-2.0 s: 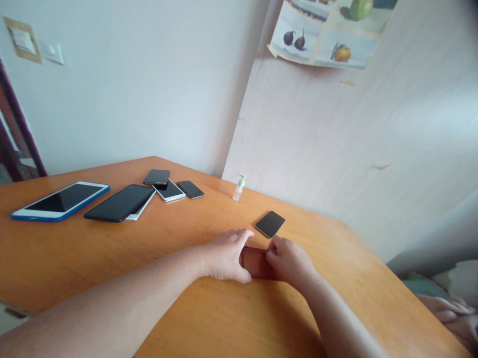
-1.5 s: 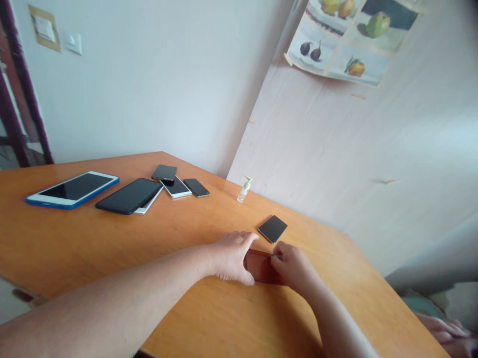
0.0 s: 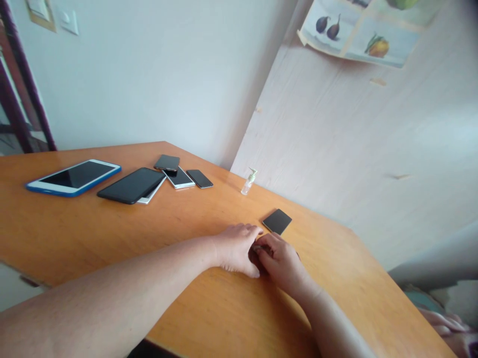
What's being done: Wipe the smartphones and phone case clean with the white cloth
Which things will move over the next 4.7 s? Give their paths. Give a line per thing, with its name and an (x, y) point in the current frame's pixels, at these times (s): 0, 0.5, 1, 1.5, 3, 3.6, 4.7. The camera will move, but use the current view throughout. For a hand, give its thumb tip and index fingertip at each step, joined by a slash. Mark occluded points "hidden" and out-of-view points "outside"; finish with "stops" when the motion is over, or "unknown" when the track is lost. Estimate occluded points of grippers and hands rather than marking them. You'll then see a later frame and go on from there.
small white cloth: (258, 249) (281, 266) (281, 261) (290, 259) (289, 252) hidden (266, 240)
reddish-brown phone case: (255, 259) (273, 260) (275, 260) (276, 262) (282, 260) (262, 254) (279, 258)
left hand: (257, 277)/(263, 241) (258, 278)/(262, 241) (258, 277)/(262, 241) (258, 277)/(263, 241) (256, 275)/(263, 238) (255, 273)/(264, 241) (265, 246)/(266, 245)
right hand: (264, 251)/(257, 250) (289, 270)/(284, 272) (286, 263)/(285, 265) (294, 262)/(293, 263) (294, 253)/(289, 254) (265, 258)/(256, 257) (274, 235)/(275, 234)

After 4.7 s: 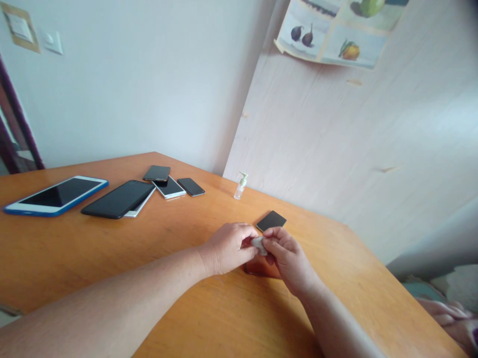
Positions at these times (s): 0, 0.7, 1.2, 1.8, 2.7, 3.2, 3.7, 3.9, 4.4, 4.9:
small white cloth: (258, 245) (254, 232) (254, 233) (254, 235) (251, 230) (256, 241) (263, 241) (254, 247) (276, 249) (274, 248)
reddish-brown phone case: (264, 267) (264, 267) (264, 267) (264, 267) (264, 267) (264, 267) (264, 263) (257, 262) (275, 258) (276, 258)
left hand: (258, 250)/(259, 249) (254, 233)/(241, 244) (254, 234)/(240, 244) (253, 237)/(242, 246) (251, 232)/(241, 239) (256, 245)/(252, 249) (258, 274)/(254, 240) (255, 278)/(255, 239) (251, 275)/(254, 234) (249, 272)/(253, 234)
right hand: (265, 238)/(267, 237) (262, 239)/(262, 244) (264, 236)/(266, 245) (262, 238)/(263, 245) (250, 268)/(250, 272) (263, 237)/(258, 232) (264, 239)/(264, 244) (258, 245)/(257, 249) (278, 251)/(275, 251) (278, 252)/(272, 250)

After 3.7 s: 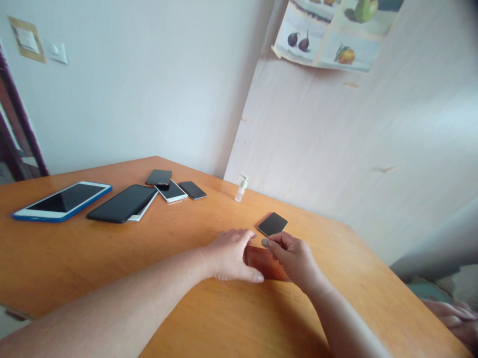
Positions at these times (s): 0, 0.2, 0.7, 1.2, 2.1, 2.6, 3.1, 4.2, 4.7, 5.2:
small white cloth: (265, 243) (256, 249) (277, 251) (276, 249) hidden hidden hidden hidden (285, 256) (284, 255)
reddish-brown phone case: (266, 265) (259, 264) (275, 260) (273, 260) (281, 260) (294, 258) (278, 260) (263, 256) (275, 263) (274, 262)
left hand: (261, 276)/(256, 242) (257, 280)/(257, 241) (254, 277)/(256, 236) (252, 274)/(255, 236) stops
right hand: (265, 241)/(265, 246) (260, 247)/(259, 251) (280, 253)/(277, 253) (280, 254)/(274, 252) (295, 257)/(291, 253) (256, 250)/(251, 247) (295, 257)/(290, 254) (271, 277)/(261, 278) (287, 264)/(281, 265) (290, 257)/(286, 256)

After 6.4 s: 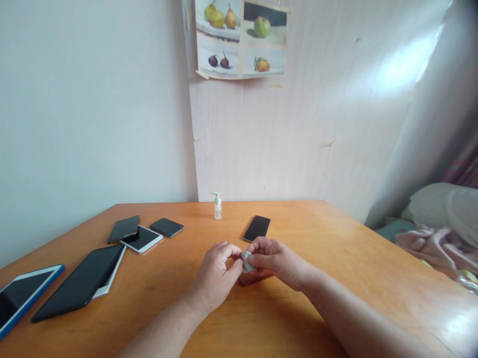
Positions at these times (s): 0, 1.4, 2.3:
small white cloth: (247, 261) (260, 237) (261, 256)
reddish-brown phone case: (257, 275) (259, 265) (256, 274)
left hand: (240, 260)/(242, 263) (249, 279)/(241, 250) (255, 297)/(246, 251)
right hand: (249, 259)/(251, 257) (259, 237)/(263, 244) (265, 255)/(267, 258)

